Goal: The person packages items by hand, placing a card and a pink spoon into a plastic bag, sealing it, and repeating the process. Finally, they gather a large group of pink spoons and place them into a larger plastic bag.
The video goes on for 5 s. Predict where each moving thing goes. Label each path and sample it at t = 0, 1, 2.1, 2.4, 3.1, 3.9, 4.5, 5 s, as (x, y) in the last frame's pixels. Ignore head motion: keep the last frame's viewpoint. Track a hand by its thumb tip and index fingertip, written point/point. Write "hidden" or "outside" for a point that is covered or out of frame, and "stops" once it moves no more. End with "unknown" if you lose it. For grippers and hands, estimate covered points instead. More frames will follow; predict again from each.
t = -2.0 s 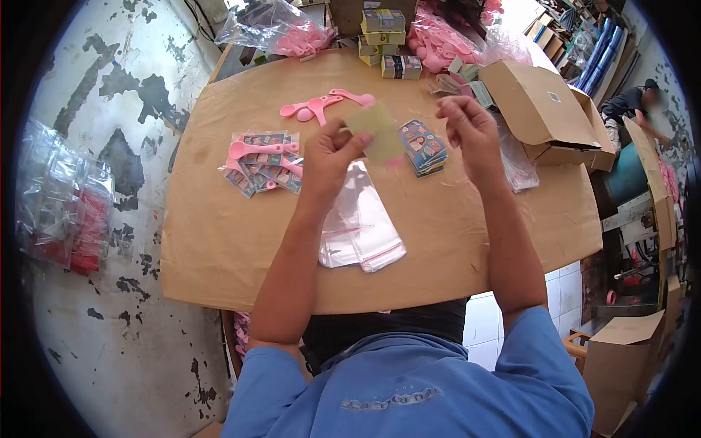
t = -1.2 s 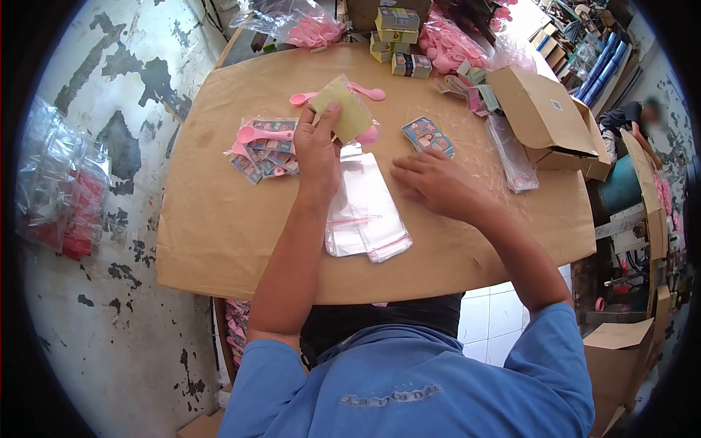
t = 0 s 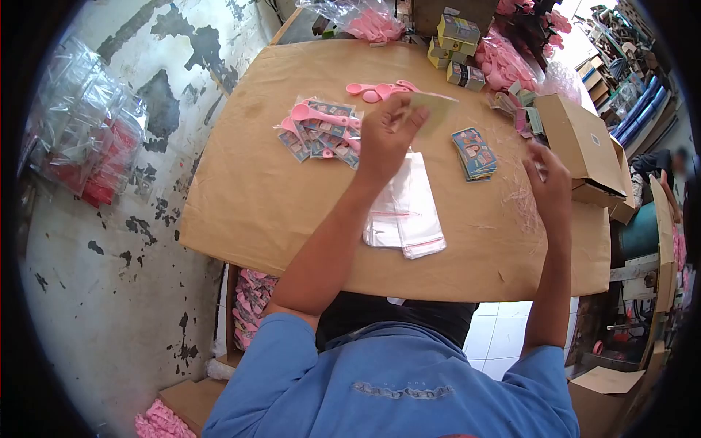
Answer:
packet with card and pink spoon: (427, 107) (334, 106) (336, 99) stops
clear plastic bag: hidden hidden hidden (394, 181) (402, 162) (408, 109) (391, 108) (400, 108)
blue picture card: (473, 150) (473, 150) (473, 150) (473, 150) (473, 150) (473, 149) (450, 134) (426, 127)
left hand: (427, 111)/(424, 100) (330, 107)/(338, 100) (402, 145)/(388, 134) (399, 148)/(386, 139) (417, 134)/(409, 120) (412, 114)/(413, 116) (396, 104)/(397, 99) (400, 106)/(402, 98)
right hand: (530, 159)/(530, 152) outside/(505, 430) (463, 318)/(462, 301) (431, 174)/(446, 168) (417, 146)/(424, 141) (478, 147)/(495, 150) (461, 130)/(454, 136) (444, 134)/(442, 133)

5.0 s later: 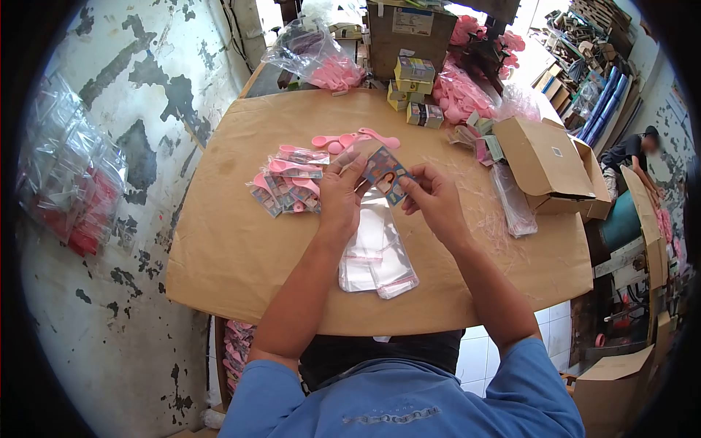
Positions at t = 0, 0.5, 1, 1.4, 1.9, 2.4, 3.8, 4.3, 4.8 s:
clear plastic bag: (361, 159) (381, 161) (377, 179) (363, 177) (326, 179) (325, 173) (349, 175) (356, 181) (392, 189)
blue picture card: (387, 175) (383, 161) (379, 180) (359, 174) (325, 176) (323, 171) (343, 171) (352, 177) (379, 184)
pink plastic spoon: (380, 137) (380, 137) (380, 137) (380, 137) (379, 138) hidden (346, 169) (348, 172) (378, 179)
left hand: (361, 158)/(362, 149) (384, 164)/(384, 150) (369, 160)/(356, 126) (357, 158)/(359, 132) (299, 148)/(311, 144) (293, 146)/(311, 139) (311, 148)/(336, 137) (339, 150)/(354, 146) (362, 157)/(383, 157)
right hand: (404, 180)/(402, 178) (404, 171)/(405, 173) (392, 183)/(389, 180) (373, 190)/(385, 195) (393, 152)/(391, 137) (389, 128)/(379, 117) (372, 188)/(378, 182) (389, 201)/(383, 185) (396, 190)/(389, 163)

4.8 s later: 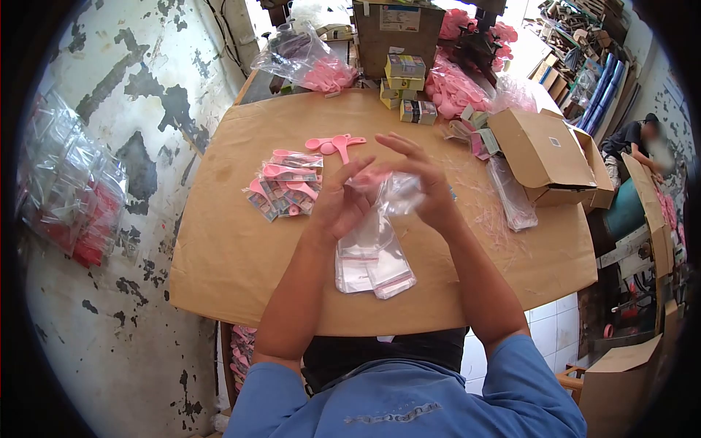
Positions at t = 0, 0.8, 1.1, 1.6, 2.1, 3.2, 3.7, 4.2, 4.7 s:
clear plastic bag: (383, 188) (385, 208) (390, 211) (374, 189) (385, 191) (337, 149) (291, 152) stops
blue picture card: (370, 184) (385, 211) (389, 214) (373, 190) (385, 193) (338, 150) (292, 153) stops
pink plastic spoon: (370, 178) hidden hidden hidden hidden (332, 144) (290, 148) stops
pile of spoon packets: (284, 186) (284, 186) (284, 186) (284, 186) (284, 186) (284, 186) (288, 190) (242, 188) (237, 189)
blue picture card: (423, 186) (423, 186) (423, 186) (423, 186) (423, 186) (423, 186) (423, 186) (436, 185) (449, 158)
left hand: (352, 157)/(374, 157) (401, 188)/(393, 148) (405, 196)/(398, 154) (370, 163)/(373, 155) (374, 165)/(379, 157) (327, 159)/(337, 143) (325, 186)/(312, 158) (270, 203)/(263, 161) (358, 223)/(333, 226)
right hand: (386, 189)/(378, 163) (404, 163)/(407, 147) (412, 159)/(411, 151) (439, 155)/(429, 159) (403, 167)/(401, 166) (420, 156)/(423, 140) (428, 166)/(442, 156) (437, 175)/(447, 176) (452, 147)/(455, 147)

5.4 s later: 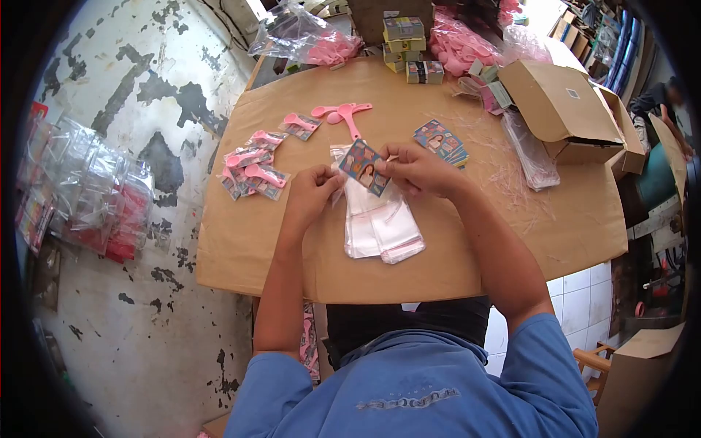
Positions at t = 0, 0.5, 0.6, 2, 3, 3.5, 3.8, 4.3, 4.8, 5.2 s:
clear plastic bag: (359, 192) (316, 131) (330, 122) (376, 130) (352, 138) (304, 139) (298, 140) (329, 137) (347, 140) (355, 146)
blue picture card: (366, 168) (383, 133) (385, 130) (371, 130) (335, 142) (289, 142) (281, 143) (307, 136) (336, 138) (339, 140)
pink plastic spoon: (349, 119) (349, 119) (349, 119) (349, 119) (349, 119) (344, 120) (340, 114) (320, 143) (330, 134) (333, 134)
left hand: (341, 177)/(340, 182) (316, 117)/(316, 114) (326, 109)/(327, 106) (371, 128)/(361, 105) (332, 122)/(338, 109) (265, 132)/(271, 123) (254, 134)/(264, 122) (280, 125)/(296, 110) (319, 122)/(333, 108) (321, 119)/(344, 107)
right hand: (379, 166)/(380, 171) (395, 130)/(397, 135) (401, 128)/(400, 131) (387, 133)/(385, 134) (367, 150)/(372, 139) (352, 125)/(361, 118) (351, 125)/(360, 119) (355, 150)/(352, 139) (352, 153)/(356, 131) (381, 145)/(359, 126)

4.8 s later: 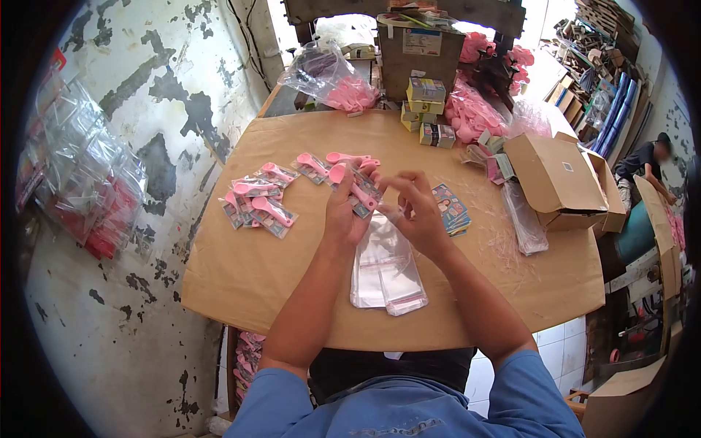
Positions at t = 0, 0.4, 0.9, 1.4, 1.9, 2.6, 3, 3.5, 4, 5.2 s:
clear plastic bag: (360, 192) (368, 199) (386, 213) (399, 204) (403, 220) (405, 227) (399, 210) (405, 208) (410, 213) (298, 183)
blue picture card: (358, 191) (362, 194) (380, 202) (399, 206) (403, 223) (405, 228) (399, 211) (405, 209) (410, 217) hidden
pink plastic spoon: (353, 185) (356, 186) (375, 193) hidden hidden hidden (397, 229) (402, 227) (410, 233) hidden
left hand: (343, 171)/(357, 160) (347, 169)/(369, 161) (368, 177)/(393, 174) (396, 189)/(399, 172) (413, 208)/(403, 168) (416, 215)/(411, 183) (404, 193)/(404, 179) (395, 188)/(398, 180) (386, 192)/(391, 190) (311, 169)/(307, 160)
right hand: (377, 210)/(383, 189) (400, 205)/(385, 184) (393, 221)/(379, 202) (401, 197)/(409, 163) (420, 179)/(423, 167) (450, 167)/(450, 165) (453, 171)/(438, 178) (420, 183)/(416, 183) (427, 187)/(418, 187) (447, 181)/(460, 183)

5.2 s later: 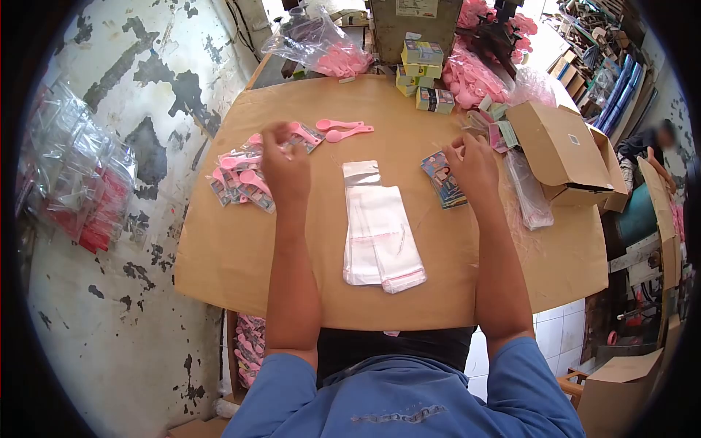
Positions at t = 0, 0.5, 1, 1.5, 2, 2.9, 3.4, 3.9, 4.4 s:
clear plastic bag: (283, 153) (283, 169) stops
clear plastic bag: (363, 203) (361, 187) (356, 177) (364, 164) (328, 137) (336, 151) (361, 155) (371, 146) (368, 159)
blue picture card: (441, 173) (449, 160) (396, 162) (391, 160) (406, 149) (393, 158) (385, 168) (373, 149) (372, 163)
left hand: (296, 137)/(293, 129) (356, 184)/(339, 188) (339, 147)/(342, 152) (370, 149)/(368, 134) (343, 141)/(345, 132) (345, 140)/(349, 135) (365, 146)/(367, 137) (383, 154)/(384, 146) (360, 147)/(345, 115)
right hand: (446, 147)/(460, 150) (452, 162)/(466, 165) (405, 157)/(406, 172) (398, 160)/(397, 167) (413, 151)/(411, 157) (402, 161)/(401, 164) (393, 173)/(392, 173) (397, 159)/(397, 161) (380, 175)/(379, 177)

